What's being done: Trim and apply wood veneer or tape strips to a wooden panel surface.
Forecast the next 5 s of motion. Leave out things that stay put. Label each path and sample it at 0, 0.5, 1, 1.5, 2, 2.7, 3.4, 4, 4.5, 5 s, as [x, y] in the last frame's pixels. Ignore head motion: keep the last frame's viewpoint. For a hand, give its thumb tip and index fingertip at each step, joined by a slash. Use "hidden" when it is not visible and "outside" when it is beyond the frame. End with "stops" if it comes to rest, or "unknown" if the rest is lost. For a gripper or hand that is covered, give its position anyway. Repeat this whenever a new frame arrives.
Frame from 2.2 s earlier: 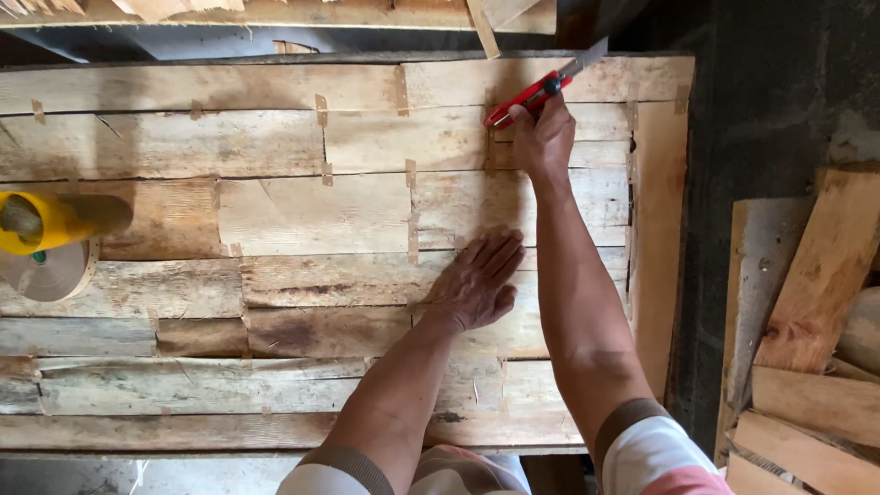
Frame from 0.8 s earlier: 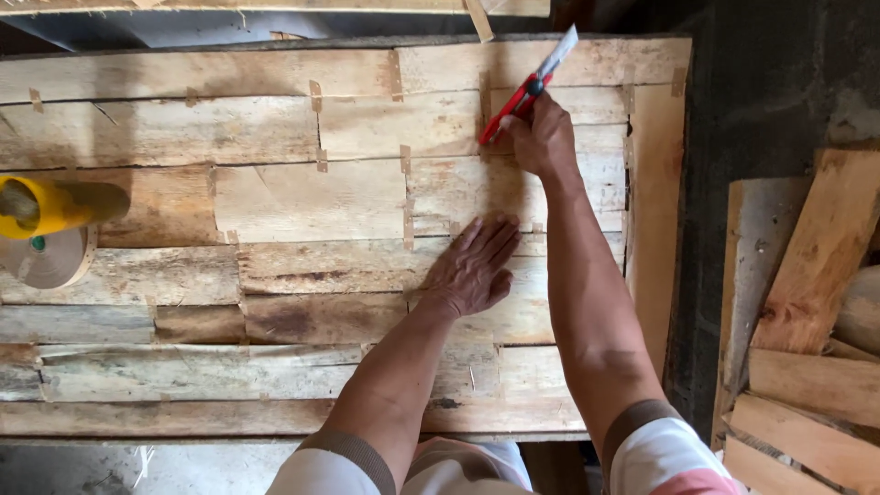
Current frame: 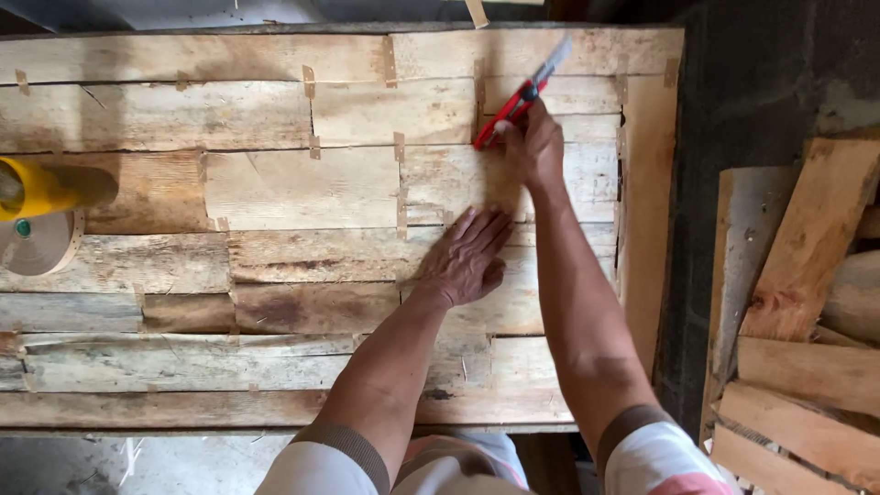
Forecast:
red utility knife: [524, 94] [525, 115] [586, 166] [544, 175] stops
left hand: [503, 268]/[507, 221] [502, 266]/[505, 220] [495, 269]/[493, 227] [473, 223]/[478, 187] [464, 187]/[469, 132] [460, 183]/[472, 142] [468, 183]/[471, 91] [479, 142]/[476, 53] [458, 181]/[480, 103] [449, 197]/[481, 130]
right hand: [499, 128]/[515, 113] [499, 139]/[511, 127] [561, 193]/[565, 189] [532, 203]/[562, 187] [534, 211]/[560, 191] [541, 210]/[560, 191] stops

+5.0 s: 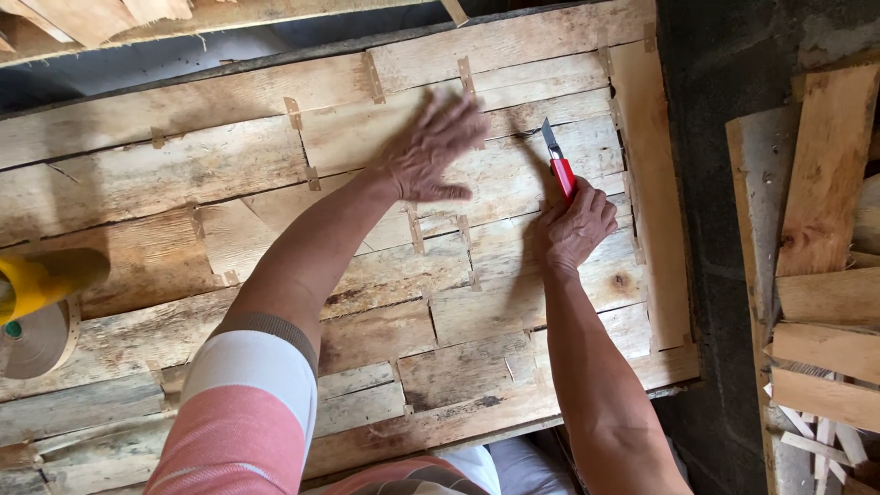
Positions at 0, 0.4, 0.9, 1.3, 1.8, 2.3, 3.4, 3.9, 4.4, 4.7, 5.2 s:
red utility knife: [558, 164] [558, 163] [561, 162] [561, 161] [562, 160] [563, 161] [567, 154] [570, 152] [574, 152] stops
left hand: [472, 201]/[489, 131] [489, 133]/[467, 53] [478, 174]/[483, 100] [471, 205]/[491, 145] [486, 151]/[471, 71] [422, 130]/[383, 52] [420, 214]/[403, 137] [429, 229]/[413, 157] [437, 254]/[420, 185] [460, 279]/[442, 201] [506, 294]/[482, 229]
right hand: [557, 201]/[578, 177] [559, 201]/[577, 176] [560, 199]/[578, 177] [558, 200]/[579, 176] [561, 201]/[580, 175] [562, 201]/[579, 176] [566, 192]/[582, 172] [570, 192]/[585, 173] [576, 188]/[589, 170] stops

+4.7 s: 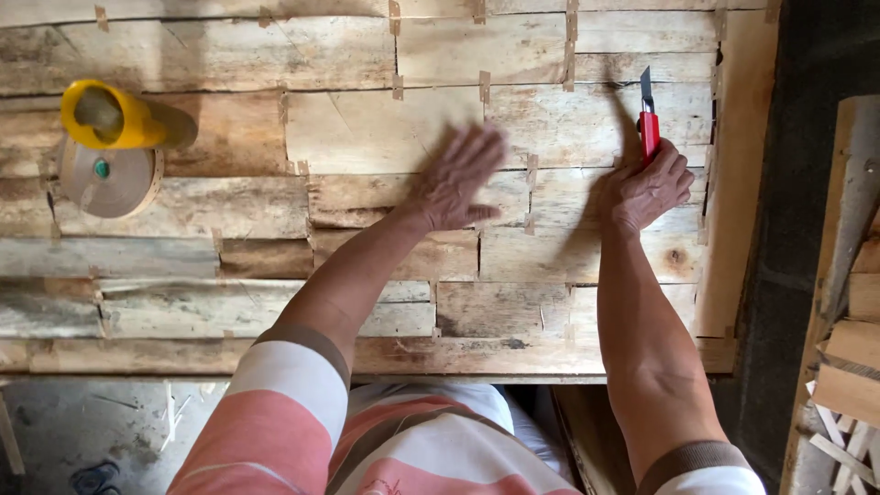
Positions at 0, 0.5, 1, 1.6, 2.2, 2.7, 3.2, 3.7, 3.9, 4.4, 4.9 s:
red utility knife: [648, 118] [656, 127] [694, 158] [514, 242] [502, 251] [593, 253] [579, 325] [416, 338] [330, 329] [61, 313] outside
left hand: [504, 212]/[504, 134] [543, 241]/[535, 174] [533, 295]/[527, 231] [503, 339]/[472, 283] [503, 360]/[472, 296] [501, 367]/[470, 300] [436, 373]/[422, 338] [190, 295]/[195, 291] [91, 239]/[85, 230] [103, 150]/[104, 155] [96, 191]/[93, 172]
right hand: [641, 155]/[660, 140] [640, 157]/[663, 140] [668, 154]/[677, 146] [495, 220]/[499, 216] [488, 213]/[489, 213] [565, 207]/[576, 199] [568, 273]/[571, 267] [465, 294]/[463, 291] [398, 303]/[398, 299] [216, 287]/[220, 281] [140, 206]/[136, 197]

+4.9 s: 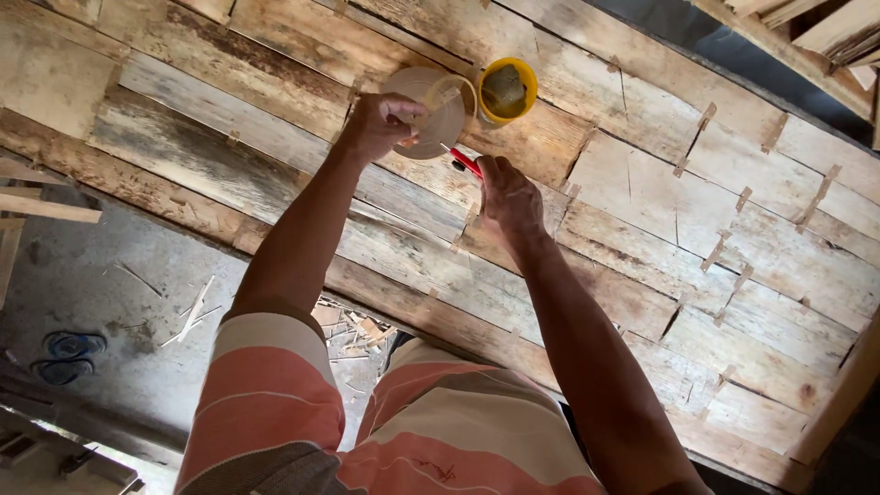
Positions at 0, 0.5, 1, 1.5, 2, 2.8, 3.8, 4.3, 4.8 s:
red utility knife: [465, 161] [460, 157] [456, 161] [467, 224] [472, 231] stops
short strip of brown paper tape: [428, 110] [435, 117] [441, 118] [370, 94] [475, 198] [476, 201] [511, 110] [505, 103] [500, 104]
left hand: [414, 129]/[420, 112] [420, 143]/[431, 121] [426, 149]/[440, 125] [396, 141]/[379, 100] [467, 195]/[464, 187] [470, 200]/[469, 196] [492, 97]/[464, 97] [494, 95]/[484, 90] [465, 92]/[458, 88]
right hand: [480, 176]/[483, 167] [471, 173]/[476, 163] [477, 181]/[471, 166] [479, 242]/[481, 215] [484, 199]/[450, 214] [482, 209]/[486, 202] [520, 99]/[537, 94] [505, 101]/[526, 87] [524, 99]/[544, 78]

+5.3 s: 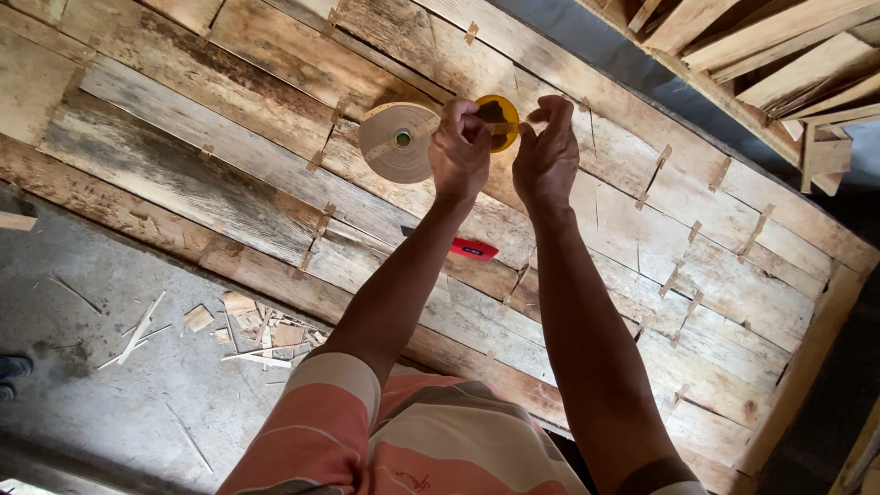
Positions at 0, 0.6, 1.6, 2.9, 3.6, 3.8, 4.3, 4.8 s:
short strip of brown paper tape: [505, 128] [492, 124] [502, 144] [708, 413] [712, 420] [712, 415] [687, 379] [673, 377]
left hand: [487, 123]/[480, 105] [484, 126]/[469, 110] [482, 145]/[459, 145] [623, 373]/[624, 333] [632, 399]/[647, 363] [620, 392]/[636, 355] [649, 390]/[643, 337] [602, 320]/[596, 280]
right hand: [527, 127]/[543, 103] [498, 120]/[511, 126] [541, 124]/[543, 126] [719, 423]/[712, 427] [722, 430]/[717, 432] [724, 426]/[717, 429] [696, 386]/[693, 388] [682, 382]/[679, 386]

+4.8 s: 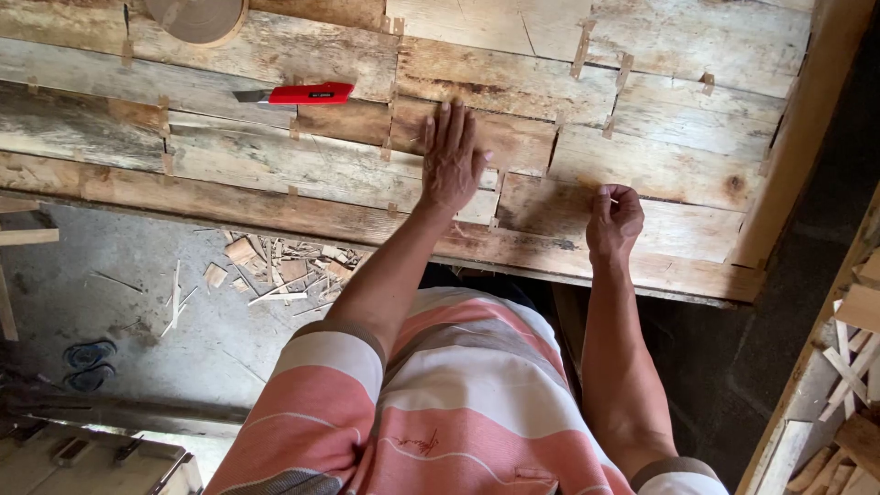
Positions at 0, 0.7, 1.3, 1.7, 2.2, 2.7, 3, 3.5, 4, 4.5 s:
short strip of brown paper tape: [590, 184] [665, 222] [670, 239] [673, 237] [666, 225] [598, 195] [546, 176] [488, 156] [443, 135] [399, 105]
left hand: [492, 151]/[464, 107] [476, 157]/[481, 116] [595, 210]/[599, 156] [576, 168]/[582, 157] [542, 112]/[517, 54] [511, 98]/[483, 45] [389, 55]/[358, 18] [242, 43]/outside [185, 68]/[128, 22] [312, 81]/[279, 41]
right hand: [601, 185]/[600, 191] [676, 231]/[672, 235] [679, 251]/[674, 253] [683, 247]/[680, 249] [678, 236]/[675, 239] [610, 205]/[607, 209] [560, 185]/[559, 189] [498, 159]/[499, 164] [448, 132]/[451, 136] [404, 103]/[408, 108]

